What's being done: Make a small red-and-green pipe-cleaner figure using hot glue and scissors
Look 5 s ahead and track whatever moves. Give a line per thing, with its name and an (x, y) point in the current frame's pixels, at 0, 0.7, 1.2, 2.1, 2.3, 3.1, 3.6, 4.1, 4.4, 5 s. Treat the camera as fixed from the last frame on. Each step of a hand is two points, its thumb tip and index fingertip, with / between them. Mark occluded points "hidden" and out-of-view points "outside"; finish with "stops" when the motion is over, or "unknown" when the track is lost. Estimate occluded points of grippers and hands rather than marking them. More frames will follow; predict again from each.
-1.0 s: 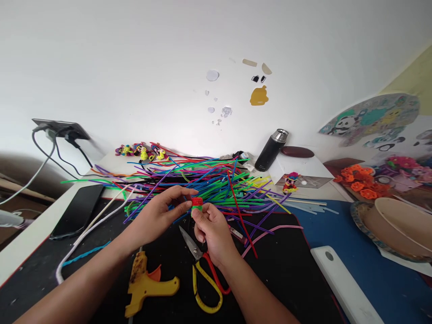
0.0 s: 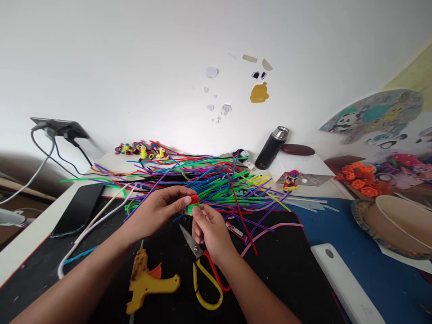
left hand: (194, 198)/(196, 196) (193, 205)/(196, 198) (192, 199)/(196, 193) (192, 199)/(192, 199) (193, 198)/(192, 197) (193, 207)/(191, 195) (194, 212)/(193, 204) (194, 212)/(197, 209) (196, 210)/(198, 206) (196, 209)/(197, 205)

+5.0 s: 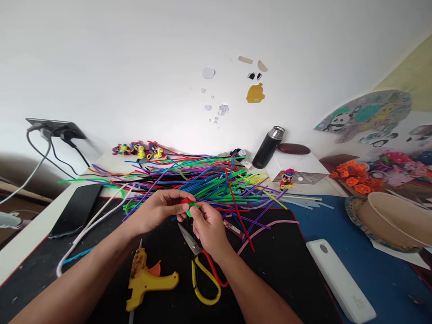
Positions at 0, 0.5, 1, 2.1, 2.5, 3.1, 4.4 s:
left hand: (193, 207)/(195, 203) (193, 207)/(194, 202) (192, 205)/(195, 196) stops
right hand: (191, 204)/(189, 214) (192, 205)/(191, 217) (191, 205)/(191, 215) (201, 196)/(200, 213) (201, 197)/(200, 213) (199, 199)/(198, 210) (195, 202)/(195, 212)

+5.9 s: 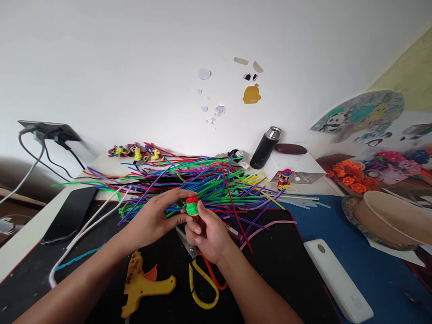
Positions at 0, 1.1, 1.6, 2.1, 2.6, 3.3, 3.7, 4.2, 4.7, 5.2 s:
red-and-green pipe-cleaner figure: (192, 206) (189, 213) (182, 206) (185, 203) (186, 203) (176, 213) stops
left hand: (191, 217)/(196, 197) (181, 216)/(194, 199) (181, 206)/(182, 201) (186, 205)/(182, 200) (186, 205)/(184, 199) (180, 217)/(183, 213) (178, 216)/(181, 213) (179, 216)/(185, 209) (176, 215)/(181, 211) (181, 214)/(180, 212)
right hand: (199, 200)/(187, 216) (195, 204)/(193, 228) (197, 199)/(187, 217) (186, 207)/(186, 212) (187, 207)/(189, 213) (177, 220)/(182, 223) (176, 221)/(180, 222) (178, 219)/(180, 221) (175, 222)/(177, 219) (175, 221)/(177, 219)

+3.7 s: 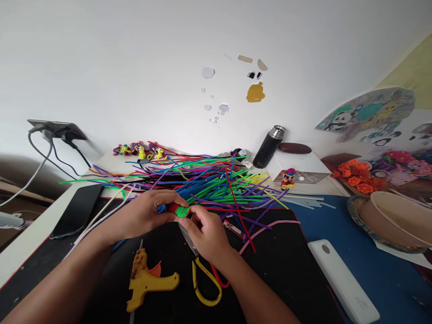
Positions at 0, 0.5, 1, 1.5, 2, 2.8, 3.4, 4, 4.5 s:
red-and-green pipe-cleaner figure: (179, 211) (180, 209) (179, 211) (178, 210) (187, 204) (188, 201) (190, 201) (189, 203) (191, 205)
left hand: (182, 214)/(185, 211) (182, 214)/(188, 207) (180, 212)/(184, 208) (185, 212)/(183, 210) (189, 209)/(191, 199) (188, 211)/(195, 193) (190, 210)/(197, 191) (190, 213)/(198, 191) (191, 216)/(203, 194)
right hand: (180, 219)/(184, 219) (182, 217)/(183, 218) (178, 220)/(181, 217) (179, 219)/(181, 216) (191, 203)/(193, 212) (193, 203)/(193, 212) (198, 201)/(198, 213) (198, 203)/(192, 214) (199, 201)/(193, 214)

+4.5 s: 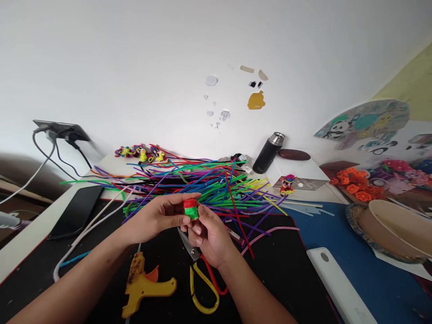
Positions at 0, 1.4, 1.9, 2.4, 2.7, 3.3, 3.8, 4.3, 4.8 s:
red-and-green pipe-cleaner figure: (191, 209) (191, 201) (192, 202) (191, 201) (191, 202) (183, 201) (183, 205) stops
left hand: (191, 220)/(203, 198) (194, 204)/(187, 198) (198, 210)/(186, 203) (197, 207)/(185, 202) (194, 210)/(188, 200) (191, 208)/(193, 197) (191, 215)/(192, 202) (193, 215)/(198, 205) (192, 214)/(196, 210)
right hand: (199, 205)/(193, 218) (199, 203)/(196, 206) (198, 203)/(198, 206) (195, 205)/(195, 203) (192, 208)/(193, 204) (188, 213)/(187, 205) (189, 210)/(188, 206) (190, 209)/(190, 207) (188, 211)/(189, 210)

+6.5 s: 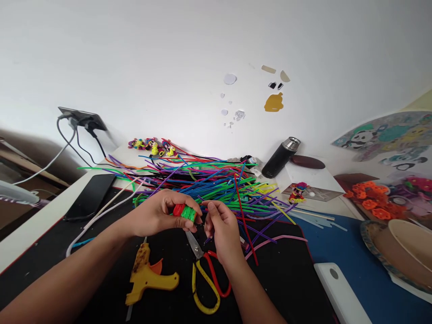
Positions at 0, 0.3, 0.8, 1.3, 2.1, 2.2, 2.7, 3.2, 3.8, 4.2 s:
red-and-green pipe-cleaner figure: (185, 212) (186, 203) (192, 209) (199, 203) (198, 202) (197, 203) (197, 204) (200, 204) stops
left hand: (196, 226)/(200, 219) (198, 216)/(201, 208) (200, 216)/(209, 207) (195, 211)/(202, 196) (200, 202)/(202, 198) (200, 202)/(201, 199) (202, 202)/(202, 202) (202, 207)/(201, 207) (202, 203)/(200, 203) (204, 205)/(200, 208)
right hand: (209, 200)/(202, 206) (208, 201)/(201, 207) (201, 206)/(196, 212) (204, 204)/(205, 209) (202, 205)/(199, 211) (202, 204)/(198, 210) (200, 205)/(197, 211) stops

